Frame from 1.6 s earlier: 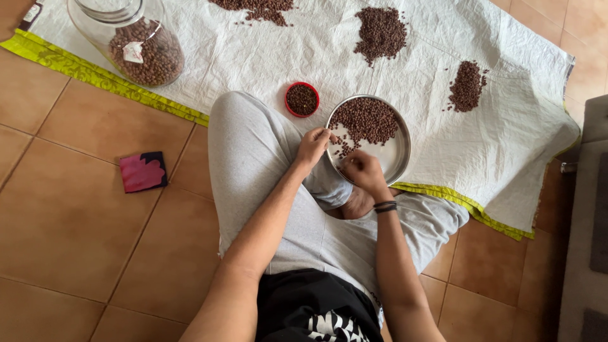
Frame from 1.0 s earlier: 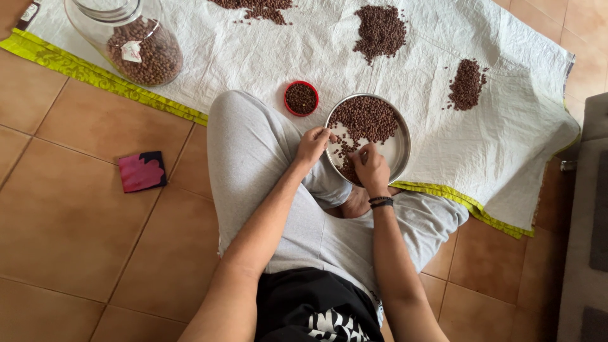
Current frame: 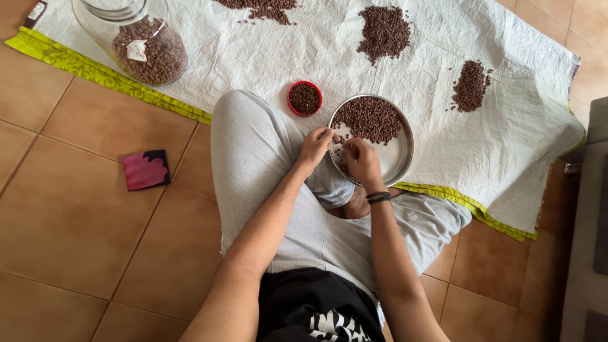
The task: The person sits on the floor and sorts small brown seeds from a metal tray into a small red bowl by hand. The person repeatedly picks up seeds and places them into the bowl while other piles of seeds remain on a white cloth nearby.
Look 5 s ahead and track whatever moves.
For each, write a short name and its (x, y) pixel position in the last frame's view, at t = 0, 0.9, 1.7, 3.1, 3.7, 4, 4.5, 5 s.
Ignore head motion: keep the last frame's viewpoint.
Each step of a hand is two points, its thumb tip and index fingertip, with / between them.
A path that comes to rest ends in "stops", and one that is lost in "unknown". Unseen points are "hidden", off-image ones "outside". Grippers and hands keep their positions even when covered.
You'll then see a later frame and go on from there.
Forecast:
small bunch of brown seeds: (343, 161) hidden (343, 164) (350, 170) (354, 174) (354, 174) (349, 168) (348, 169)
left hand: (331, 131)/(337, 141) (312, 119)/(327, 139) (323, 123)/(333, 138) (325, 125)/(332, 141) (305, 114)/(316, 130) (318, 120)/(325, 135) (321, 122)/(328, 137) (318, 120)/(329, 138)
right hand: (347, 151)/(346, 147) (332, 137)/(323, 131) (354, 156)/(347, 146) (350, 152)/(347, 148) (368, 146)/(366, 137) (362, 150)/(356, 140) (357, 145)/(355, 139) (348, 140)/(345, 138)

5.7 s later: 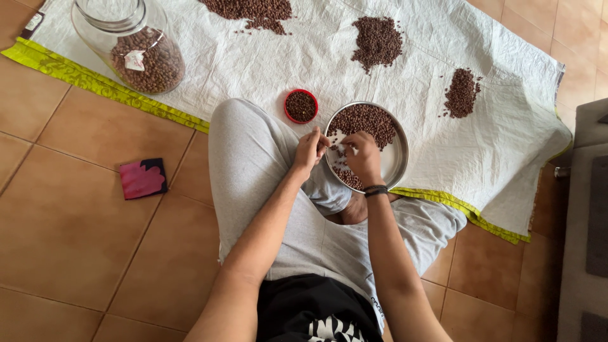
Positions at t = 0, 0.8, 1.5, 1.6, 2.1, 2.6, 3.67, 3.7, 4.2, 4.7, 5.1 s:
small bunch of brown seeds: (347, 176) (341, 174) (338, 173) (338, 173) (343, 174) (346, 176) (346, 176) (346, 176) (342, 173) (335, 164) (341, 171)
left hand: (317, 127)/(328, 145) (313, 124)/(324, 142) (315, 125)/(326, 144) (316, 127)/(327, 145) (317, 127)/(329, 145) (302, 118)/(311, 135) (319, 128)/(334, 149) (319, 129)/(334, 149) (311, 125)/(324, 140) stops
right hand: (346, 144)/(344, 142) (341, 149)/(334, 146) (337, 150)/(333, 148) (336, 149)/(334, 147) (343, 144)/(340, 140) (345, 142)/(341, 136) (340, 140)/(342, 136) (339, 141)/(341, 137) (349, 156)/(337, 147) (344, 161)/(330, 152) (350, 160)/(347, 155)

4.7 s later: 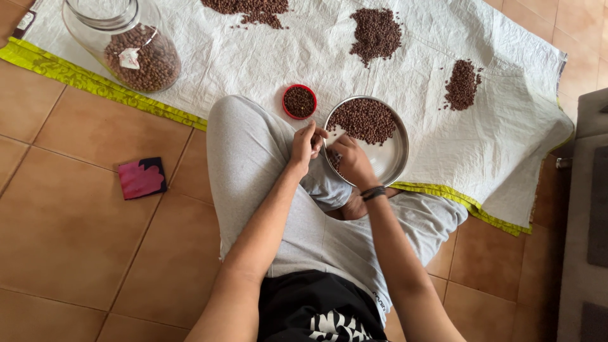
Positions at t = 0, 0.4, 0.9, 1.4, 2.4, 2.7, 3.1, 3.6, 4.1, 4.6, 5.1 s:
small bunch of brown seeds: (334, 160) (341, 167) (335, 162) (348, 170) (344, 168) (341, 167) (339, 165) (345, 169) (336, 163) stops
right hand: (344, 157)/(330, 147) (350, 155)/(347, 150) (340, 156)/(337, 153) (359, 157)/(358, 154) (351, 158)/(348, 155) (351, 155)/(345, 151) (344, 151)/(337, 146) (352, 142)/(347, 138) (339, 159)/(337, 155) stops

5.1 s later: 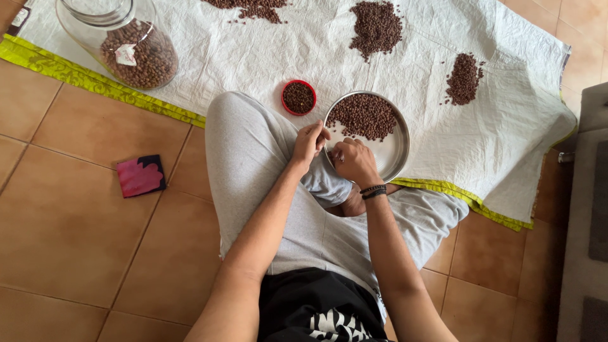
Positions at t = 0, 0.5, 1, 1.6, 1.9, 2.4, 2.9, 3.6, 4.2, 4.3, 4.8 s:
small bunch of brown seeds: (336, 159) (337, 159) (337, 159) (344, 167) (346, 168) (347, 169) (350, 168) (341, 163) (341, 169) stops
left hand: (320, 121)/(328, 138) (320, 121)/(328, 138) (320, 122)/(328, 139) (320, 122)/(328, 139) (319, 121)/(327, 138) (314, 119)/(323, 135) (315, 119)/(323, 136) (318, 123)/(325, 140) (296, 114)/(306, 130) (296, 115)/(306, 129) (294, 113)/(301, 128)
right hand: (339, 158)/(336, 154) (339, 159)/(337, 155) (338, 160)/(335, 156) (347, 149)/(347, 147) (350, 148)/(350, 144) (355, 151)/(356, 148) (365, 157)/(364, 154) (341, 151)/(343, 148) (363, 147)/(363, 138) (367, 145)/(367, 133) (379, 151)/(374, 145)

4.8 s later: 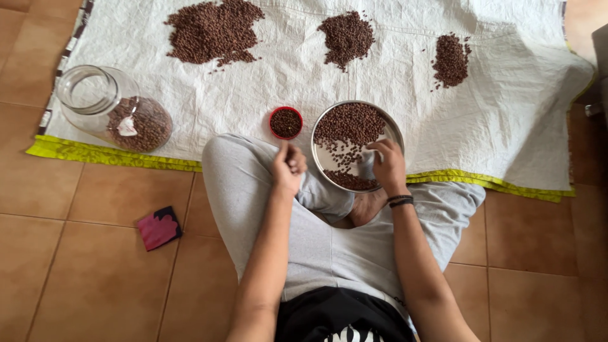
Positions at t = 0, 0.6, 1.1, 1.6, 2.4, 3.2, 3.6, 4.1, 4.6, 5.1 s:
small bunch of brown seeds: (349, 180) (349, 180) (349, 180) (349, 180) (349, 180) (349, 180) (339, 178) (336, 176) (344, 178) (344, 178)
left hand: (282, 140)/(292, 152) (297, 144)/(309, 157) (300, 144)/(311, 158) (299, 143)/(311, 158) (288, 141)/(305, 156) (306, 147)/(326, 170) (297, 141)/(309, 157) (301, 143)/(314, 158) (317, 150)/(332, 173) (303, 144)/(310, 159)
right hand: (373, 153)/(367, 148) (339, 157)/(342, 153) (337, 149)/(333, 147) (337, 149)/(335, 147) (337, 162)/(336, 158) (333, 154)/(331, 150) (351, 162)/(350, 157) (345, 166)/(343, 163) (337, 152)/(334, 148) (366, 158)/(360, 155)

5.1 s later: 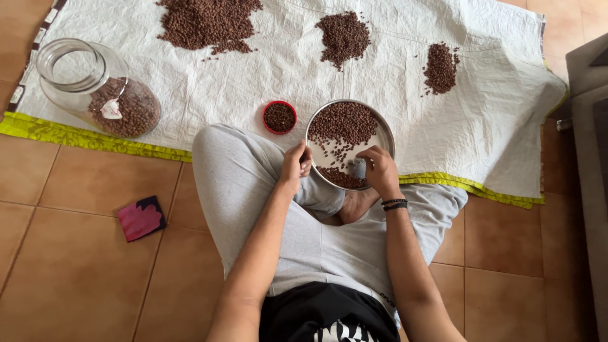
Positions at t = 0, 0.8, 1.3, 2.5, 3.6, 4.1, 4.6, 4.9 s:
right hand: (364, 159)/(358, 156) (351, 162)/(348, 161) (381, 148)/(378, 147) (343, 158)/(343, 154) (352, 146)/(350, 144) (353, 149)/(353, 147) (353, 145)/(355, 142) (349, 145)/(351, 143)

